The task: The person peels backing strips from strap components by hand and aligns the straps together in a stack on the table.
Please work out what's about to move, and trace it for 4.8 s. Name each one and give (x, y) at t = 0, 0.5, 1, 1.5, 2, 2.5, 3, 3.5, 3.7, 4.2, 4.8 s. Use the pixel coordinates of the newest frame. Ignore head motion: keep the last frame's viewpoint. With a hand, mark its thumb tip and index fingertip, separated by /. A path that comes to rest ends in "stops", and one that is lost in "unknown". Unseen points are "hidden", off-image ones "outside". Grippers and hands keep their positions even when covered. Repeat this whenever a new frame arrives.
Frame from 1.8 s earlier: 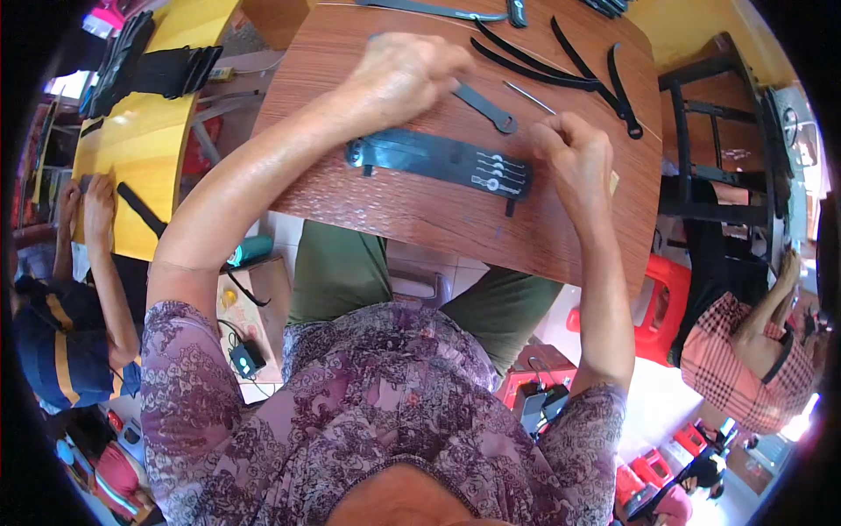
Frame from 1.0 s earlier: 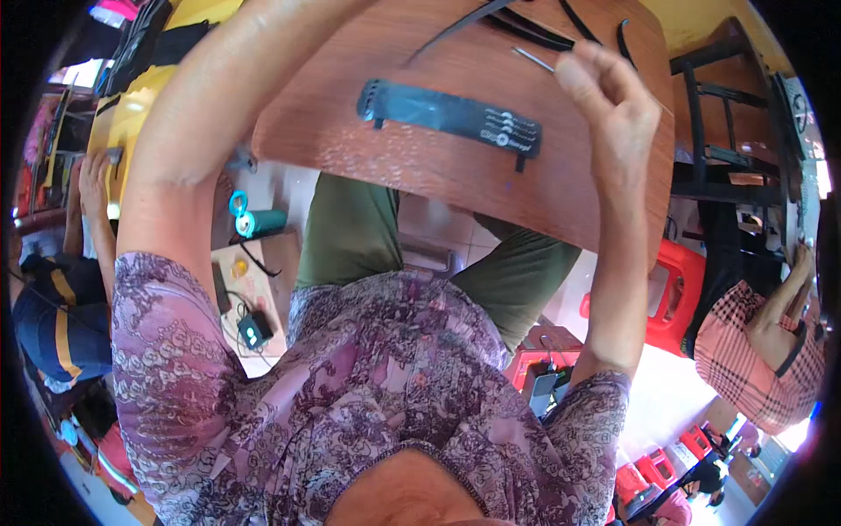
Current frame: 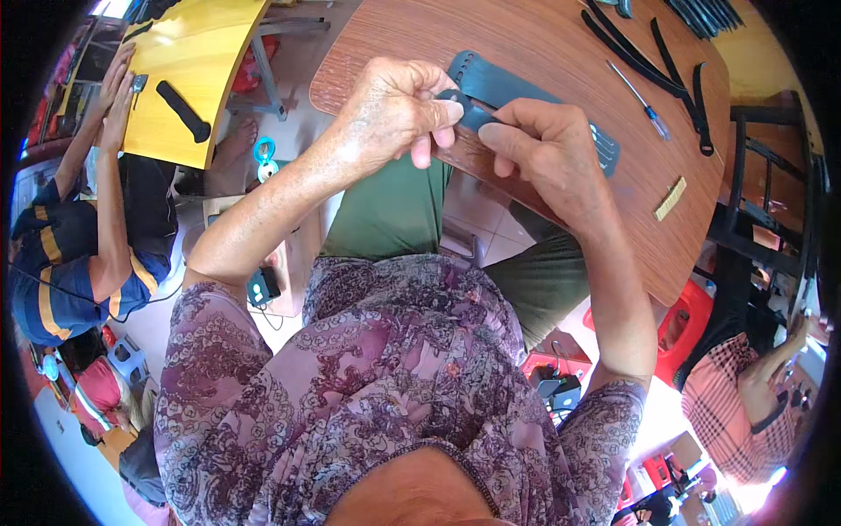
black strap with white logo: (478, 118) (463, 106) (461, 99) (461, 98) (461, 100) (460, 100) (459, 96) (459, 96) (460, 97) (464, 99) (493, 106)
left hand: (464, 109)/(460, 111) (444, 94)/(439, 105) (443, 81)/(436, 93) (445, 75)/(436, 93) (440, 89)/(432, 102) (439, 88)/(431, 102) (443, 102)/(431, 87) (445, 98)/(431, 86) (446, 97)/(431, 88) (454, 83)/(431, 101) (461, 81)/(431, 99)
right hand: (493, 135)/(494, 145) (482, 109)/(486, 125) (482, 95)/(492, 109) (481, 99)/(491, 118) (478, 100)/(489, 118) (476, 99)/(488, 118) (481, 97)/(486, 121) (479, 97)/(487, 118) (481, 98)/(487, 118) (484, 98)/(487, 117) (523, 118)/(532, 128)

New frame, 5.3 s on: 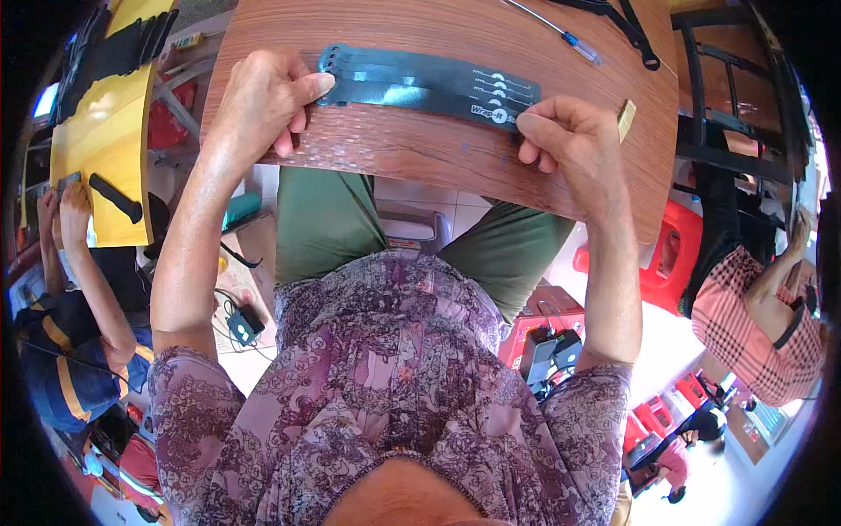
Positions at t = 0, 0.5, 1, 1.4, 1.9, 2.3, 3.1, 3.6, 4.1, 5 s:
black strap with white logo: (615, 16) (615, 16) (615, 16) (615, 16) (615, 16) (615, 16) (615, 16) (615, 16) (652, 26) (705, 131)
black strap with white logo: (632, 20) (632, 20) (632, 20) (632, 20) (632, 20) (632, 20) (632, 20) (632, 20) (683, 48) (661, 84)
left hand: (326, 77)/(305, 101) (324, 78)/(305, 100) (326, 78)/(305, 100) (324, 80)/(303, 103) (325, 80)/(302, 103) (325, 79)/(303, 103) (322, 79)/(303, 101) (330, 54)/(303, 80) (306, 64)/(301, 76) (640, 98)/(653, 84)
right hand: (524, 118)/(521, 128) (528, 119)/(524, 126) (529, 121)/(529, 124) (532, 123)/(537, 119) (532, 124)/(537, 122) (533, 123)/(535, 125) (438, 175)/(479, 104) (633, 74)/(643, 63) (690, 87)/(688, 85) (661, 126)/(660, 124)

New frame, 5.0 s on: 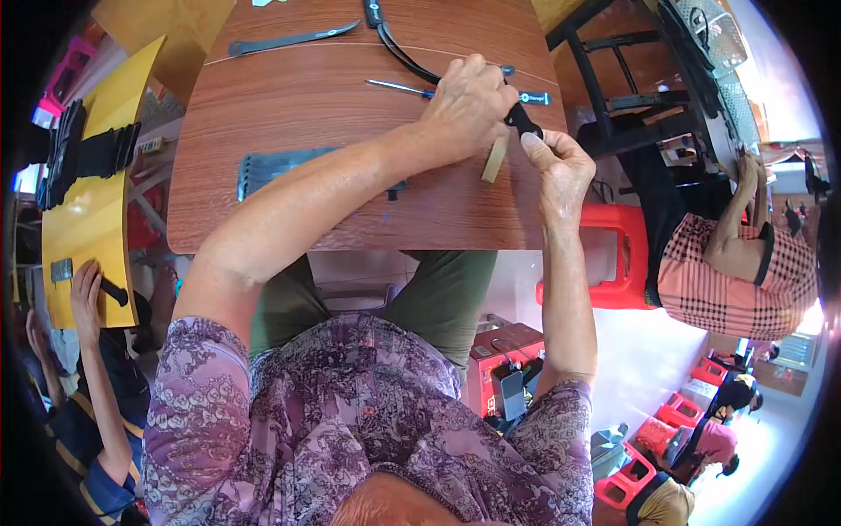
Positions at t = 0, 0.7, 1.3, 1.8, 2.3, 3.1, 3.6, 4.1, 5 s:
black strap with white logo: (520, 118) (548, 112) (565, 86) (540, 73) (452, 168) (236, 222) (228, 200) (227, 192) (228, 194)
black strap with white logo: (418, 68) (458, 79) (485, 116) (458, 74) (447, 54) stops
black strap with white logo: (523, 97) (521, 77) (508, 64) (488, 46) stops
left hand: (499, 120)/(505, 102) (514, 129)/(509, 123) (468, 61)/(459, 62) (452, 38)/(431, 37) (436, 194)/(452, 182) (238, 220)/(239, 226) (233, 201)/(234, 212) (221, 202)/(217, 183) (228, 192)/(223, 183)
right hand: (527, 135)/(527, 134) (574, 119)/(578, 118) (575, 120)/(577, 118) (545, 110)/(544, 109) (460, 186)/(466, 137) (268, 222)/(278, 225) (255, 194)/(271, 196) (256, 185)/(268, 189) (252, 196)/(262, 197)

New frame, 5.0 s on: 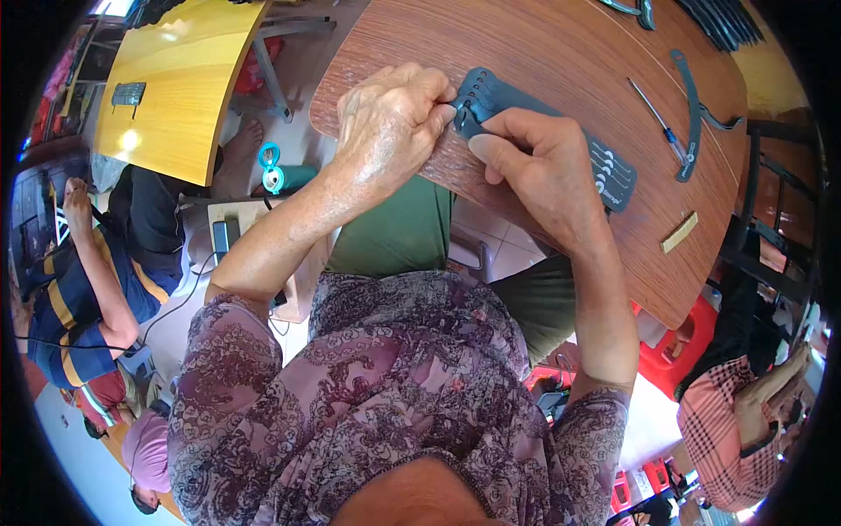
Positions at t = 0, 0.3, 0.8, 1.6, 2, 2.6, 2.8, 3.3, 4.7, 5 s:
black strap with white logo: (469, 128) (468, 139) (449, 183) (461, 121) (454, 123) (452, 124) (452, 123) (458, 125) stops
left hand: (443, 110)/(442, 95) (443, 108)/(440, 94) (442, 104)/(433, 93) (439, 121)/(429, 112) (433, 118)/(424, 114) stops
right hand: (485, 140)/(489, 145) (484, 160)/(477, 150) (470, 176)/(465, 167) (475, 130)/(474, 139) (470, 124)/(476, 133) (471, 123)/(475, 133) (473, 122)/(475, 137) (482, 121)/(480, 138) (481, 119)/(483, 130) (481, 119)/(481, 128)

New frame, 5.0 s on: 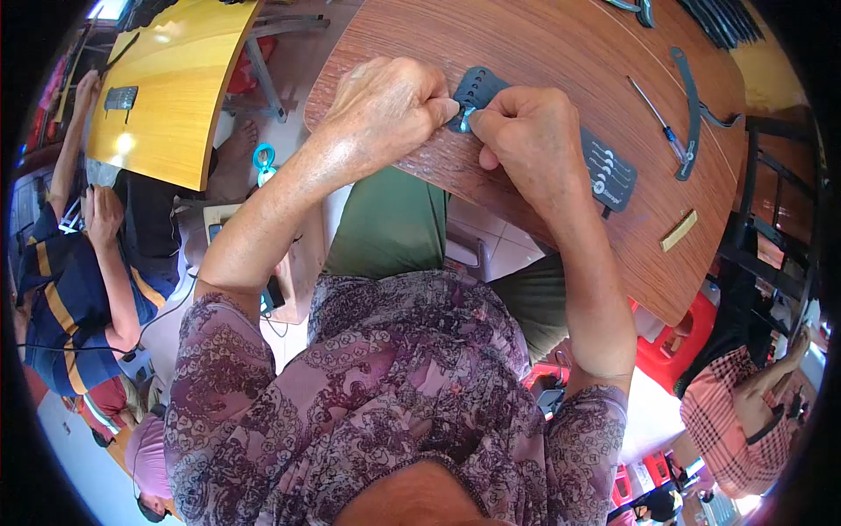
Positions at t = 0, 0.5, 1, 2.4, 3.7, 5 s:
black strap with white logo: (464, 121) (463, 121) (464, 122) (529, 148) (574, 175) (570, 176)
left hand: (448, 106)/(423, 113) (446, 104)/(425, 108) (450, 107)/(427, 109) (464, 107)/(432, 97) stops

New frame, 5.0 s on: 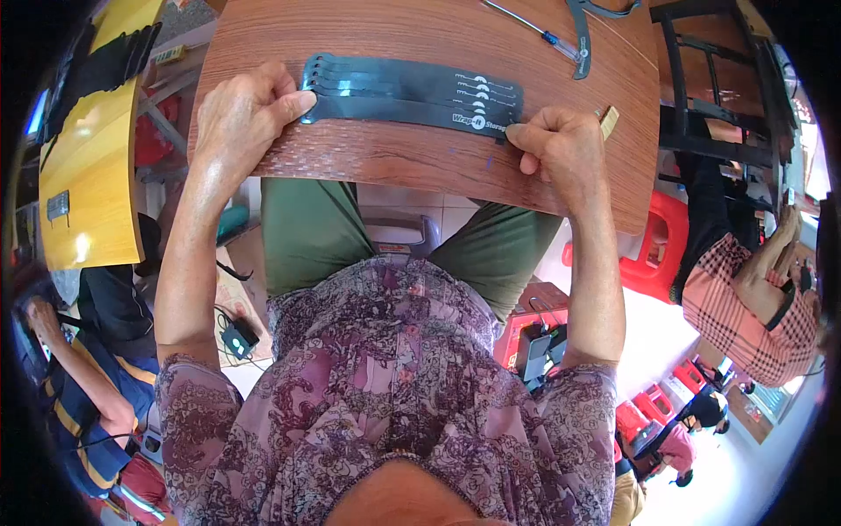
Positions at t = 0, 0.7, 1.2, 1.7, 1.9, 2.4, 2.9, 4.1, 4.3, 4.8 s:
black strap with white logo: (410, 114) (389, 110) stops
black strap with white logo: hidden outside outside outside outside outside (441, 134) (313, 179) (307, 164) (301, 131)
left hand: (306, 95)/(281, 105) (361, 191)/(348, 92) (357, 141)/(343, 72) outside outside outside (392, 131)/(378, 113) (288, 168)/(291, 156) (285, 163)/(286, 161) (285, 127)/(285, 139)
right hand: (518, 132)/(522, 144) (417, 187)/(446, 105) (594, 78)/(607, 96) (603, 77)/(606, 85) (602, 72)/(608, 87) (628, 61)/(639, 62) (480, 141)/(479, 123) (336, 182)/(346, 179) (325, 166)/(336, 164) (320, 121)/(335, 127)

